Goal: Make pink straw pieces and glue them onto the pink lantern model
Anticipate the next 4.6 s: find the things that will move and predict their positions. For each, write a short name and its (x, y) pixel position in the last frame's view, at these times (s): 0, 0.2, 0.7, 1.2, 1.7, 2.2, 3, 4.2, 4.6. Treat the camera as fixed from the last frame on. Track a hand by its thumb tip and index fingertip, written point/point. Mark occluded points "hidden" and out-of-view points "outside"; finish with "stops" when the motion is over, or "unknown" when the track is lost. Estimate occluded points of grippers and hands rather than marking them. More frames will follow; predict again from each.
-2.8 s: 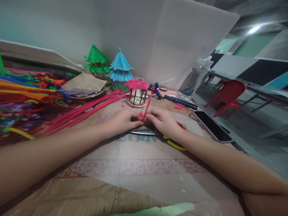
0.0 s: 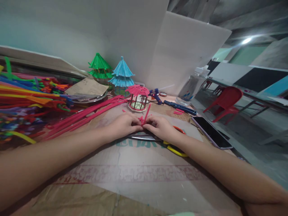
long pink straw: (147, 115) (147, 114) (146, 114) (150, 111) (152, 110) (150, 109) (150, 111) (147, 110) (144, 111)
left hand: (143, 128)/(143, 130) (142, 128)/(142, 131) (143, 129)/(141, 132) (146, 128)/(143, 133) (147, 130)/(146, 133) (147, 127)/(144, 133) (147, 129)/(143, 134) (147, 124)/(143, 130) (146, 120)/(141, 127)
right hand: (144, 125)/(143, 127) (144, 125)/(143, 127) (144, 126)/(143, 127) (143, 123)/(145, 125) (144, 122)/(144, 123) (145, 122)/(146, 124) (144, 124)/(145, 126) (173, 143)/(159, 132) (172, 140)/(163, 135)

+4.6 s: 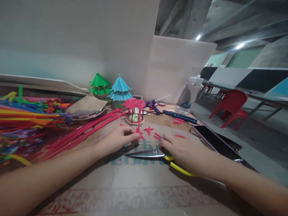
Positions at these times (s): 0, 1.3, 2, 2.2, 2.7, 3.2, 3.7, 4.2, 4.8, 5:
yellow and red handled scissors: (162, 155) (167, 140) (166, 141) (166, 141) (165, 141) (168, 145) (158, 154) stops
long pink straw: (139, 125) (143, 121) (144, 121) (144, 121) (141, 121) hidden hidden hidden hidden hidden
short pink straw piece: hidden (139, 135) (139, 135) (139, 135) (138, 134) (134, 133) (133, 127) (134, 126) (134, 123) (134, 127)
left hand: (141, 135)/(137, 142) (141, 140)/(138, 144) (141, 140)/(139, 145) (141, 141)/(139, 146) (141, 139)/(139, 143) (136, 136)/(133, 141) (132, 128)/(130, 135) (134, 130)/(135, 130) (134, 129)/(136, 122) (134, 129)/(137, 128)
right hand: (170, 155)/(161, 150) (167, 152)/(167, 145) (166, 152)/(167, 147) (166, 152)/(167, 147) (164, 153)/(166, 148) (168, 157)/(168, 146) (169, 160)/(154, 149) (169, 160)/(155, 149) (171, 164)/(156, 147) (163, 149)/(158, 144)

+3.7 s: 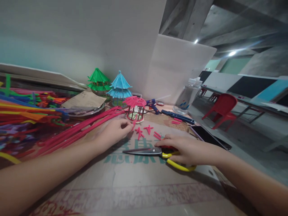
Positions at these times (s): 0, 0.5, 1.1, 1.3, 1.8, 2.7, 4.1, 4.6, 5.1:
long pink straw: hidden hidden hidden hidden (134, 123) (138, 125) (144, 130) stops
left hand: (133, 126)/(131, 133) (135, 129)/(136, 128) (135, 127)/(137, 120) (136, 127)/(138, 127) (135, 124)/(134, 131) (137, 125)/(138, 129) (141, 139)/(141, 143) (142, 143)/(140, 146) (142, 143)/(140, 146)
right hand: (169, 159)/(155, 148) (170, 159)/(156, 148) (173, 163)/(158, 146) (164, 148)/(159, 143) (143, 126)/(138, 122) (143, 134)/(141, 129) (142, 134)/(142, 131) (142, 137)/(143, 140) (141, 138)/(143, 140)

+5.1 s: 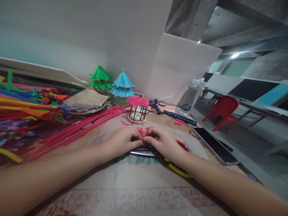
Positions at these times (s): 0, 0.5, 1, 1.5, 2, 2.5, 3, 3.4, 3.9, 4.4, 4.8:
long pink straw: (146, 133) (146, 134) (146, 135) (145, 135) (145, 135) (150, 130) (150, 130) (148, 128) (147, 127) (145, 125) (143, 122)
left hand: (145, 143)/(143, 146) (146, 143)/(143, 146) (146, 143)/(143, 147) (147, 144)/(142, 147) (146, 144)/(140, 147) (145, 140)/(145, 146) (145, 140)/(146, 146) (146, 140)/(145, 146) (147, 139)/(145, 144) (147, 136)/(144, 141) (146, 132)/(144, 139)
right hand: (144, 138)/(146, 141) (144, 140)/(146, 142) (146, 141)/(146, 142) (145, 141)/(145, 143) (144, 142)/(144, 143) (145, 136)/(146, 138) (145, 136)/(147, 139) (146, 134)/(145, 137) (148, 136)/(145, 136) (178, 166)/(161, 149) (178, 163)/(159, 149)

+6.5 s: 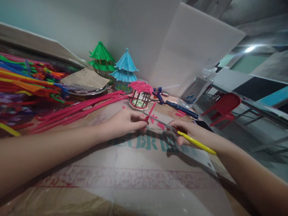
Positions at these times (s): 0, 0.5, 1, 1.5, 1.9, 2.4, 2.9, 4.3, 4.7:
right hand: (171, 142)/(168, 132) (172, 144)/(168, 134) (176, 146)/(169, 135) (173, 146)/(167, 135) (171, 142)/(167, 134) (176, 146)/(169, 136) (173, 145)/(169, 136) stops

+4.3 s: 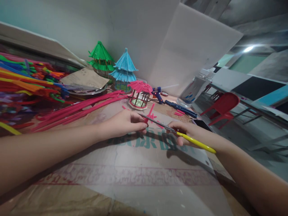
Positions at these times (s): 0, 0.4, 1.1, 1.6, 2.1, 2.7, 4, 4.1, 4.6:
yellow and red handled scissors: (173, 130) (173, 130) (164, 138) (160, 140) stops
long pink straw: (150, 112) (149, 112) (141, 118) (141, 118) (135, 116) (150, 103) (143, 111) stops
short pink straw piece: (146, 121) (146, 121) (140, 111) (136, 104) (135, 101) (137, 104) hidden hidden hidden
left hand: (148, 127)/(147, 132) (149, 126)/(146, 132) (142, 114)/(141, 117) (139, 106)/(139, 109) (136, 103)/(137, 101) (141, 107)/(140, 108) (145, 111)/(142, 117) (144, 111)/(142, 116) (144, 113)/(143, 115)
right hand: (171, 143)/(168, 136) (171, 143)/(167, 136) (167, 151)/(162, 135) (162, 136)/(159, 134) (133, 121)/(139, 117) (151, 107)/(151, 111) (142, 113)/(143, 118) (143, 113)/(145, 117) (141, 115)/(143, 120)

